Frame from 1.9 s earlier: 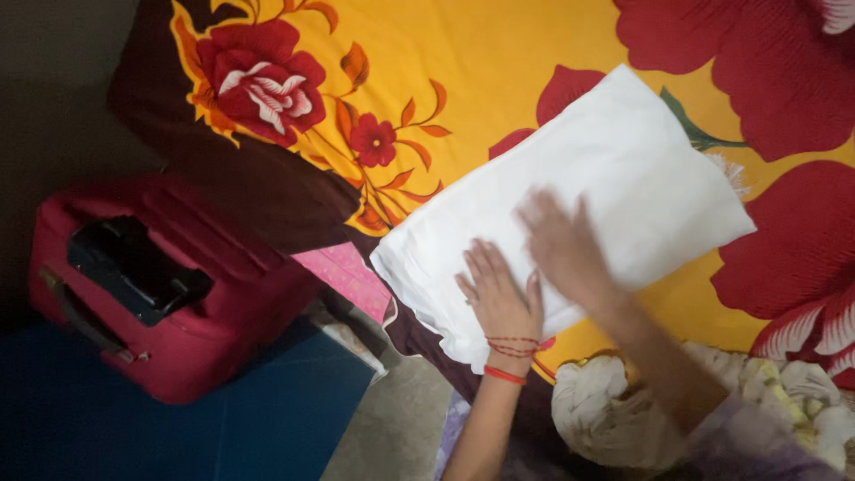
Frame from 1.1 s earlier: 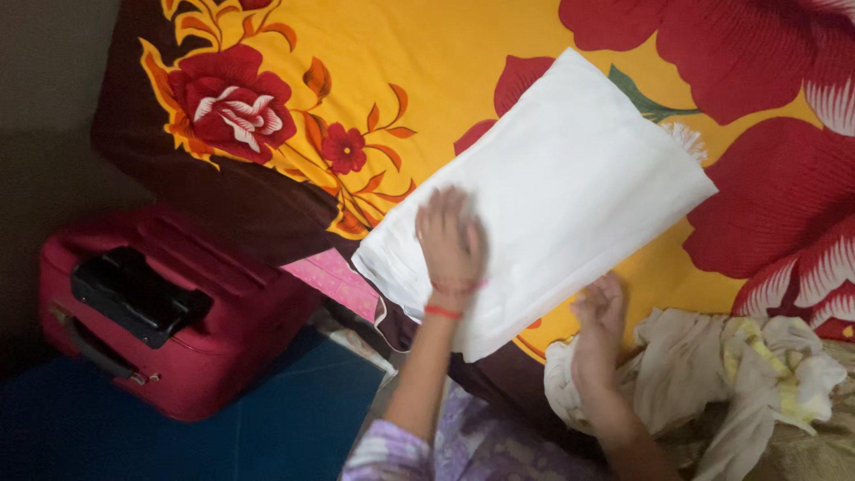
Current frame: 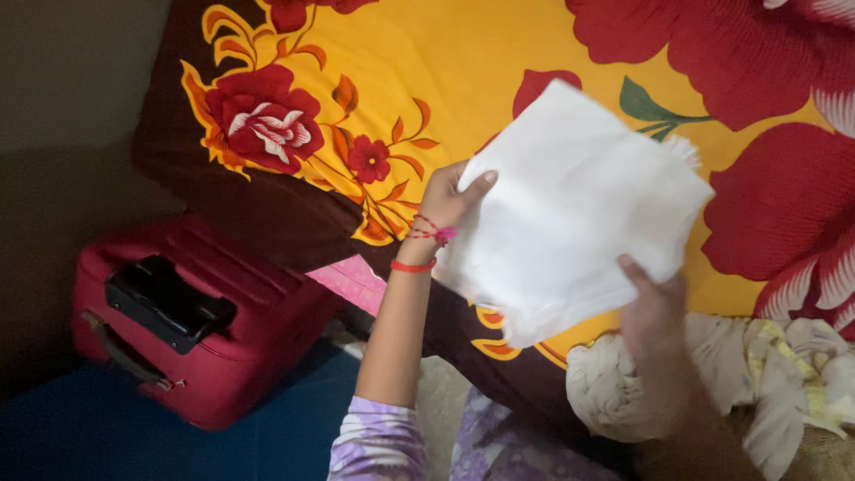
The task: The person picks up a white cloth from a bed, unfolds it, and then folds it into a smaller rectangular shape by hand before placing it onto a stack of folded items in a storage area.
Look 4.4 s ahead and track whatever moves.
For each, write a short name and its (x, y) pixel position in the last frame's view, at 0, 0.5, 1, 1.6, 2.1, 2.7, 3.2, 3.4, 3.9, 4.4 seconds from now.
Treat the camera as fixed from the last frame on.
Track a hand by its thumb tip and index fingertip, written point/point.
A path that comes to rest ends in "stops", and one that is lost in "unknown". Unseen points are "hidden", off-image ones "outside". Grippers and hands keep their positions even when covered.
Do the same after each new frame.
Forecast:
white fringed cloth: (572, 211) (641, 73) (556, 185) (541, 184) (548, 194) (550, 196) (538, 213) (539, 211) (541, 218) (543, 233)
left hand: (493, 176)/(496, 171) (475, 171)/(470, 159) (466, 249)/(458, 235) (508, 213)/(495, 185) (524, 197)/(494, 161) (481, 203)/(424, 184) (471, 216)/(459, 215) (471, 224)/(466, 220) (477, 226)/(477, 211) (458, 239)/(470, 216)
right hand: (621, 264)/(647, 236) (726, 163)/(735, 117) (647, 220)/(646, 215) (587, 203)/(580, 183) (542, 195)/(540, 158) (636, 191)/(669, 154) (602, 207)/(614, 201) (600, 211)/(610, 200) (592, 220)/(592, 197) (620, 218)/(608, 195)

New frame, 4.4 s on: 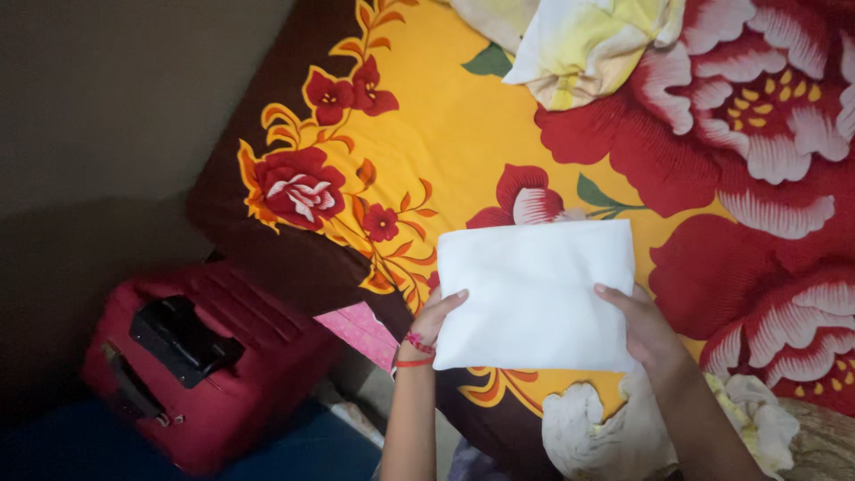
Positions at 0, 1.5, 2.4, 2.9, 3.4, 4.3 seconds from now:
white fringed cloth: (534, 295) (507, 418) outside outside outside outside
left hand: (464, 294)/(474, 276) outside outside outside unknown
right hand: (596, 287)/(588, 268) outside outside outside outside outside

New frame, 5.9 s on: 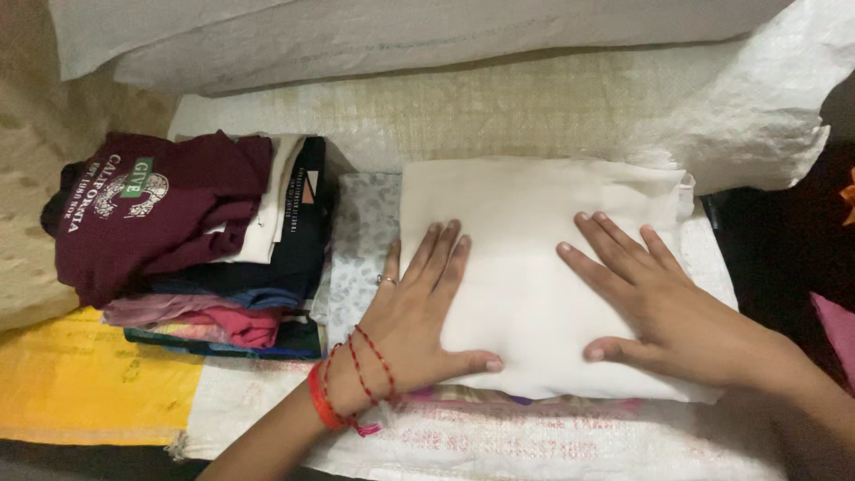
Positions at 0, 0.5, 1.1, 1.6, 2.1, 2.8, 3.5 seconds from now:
white fringed cloth: (550, 277) (548, 289) (555, 242) (555, 242) (555, 242) (555, 242) hidden
left hand: (503, 366)/(460, 237) (518, 418)/(474, 282) outside outside unknown
right hand: (587, 358)/(562, 247) (644, 411)/(627, 290) outside unknown

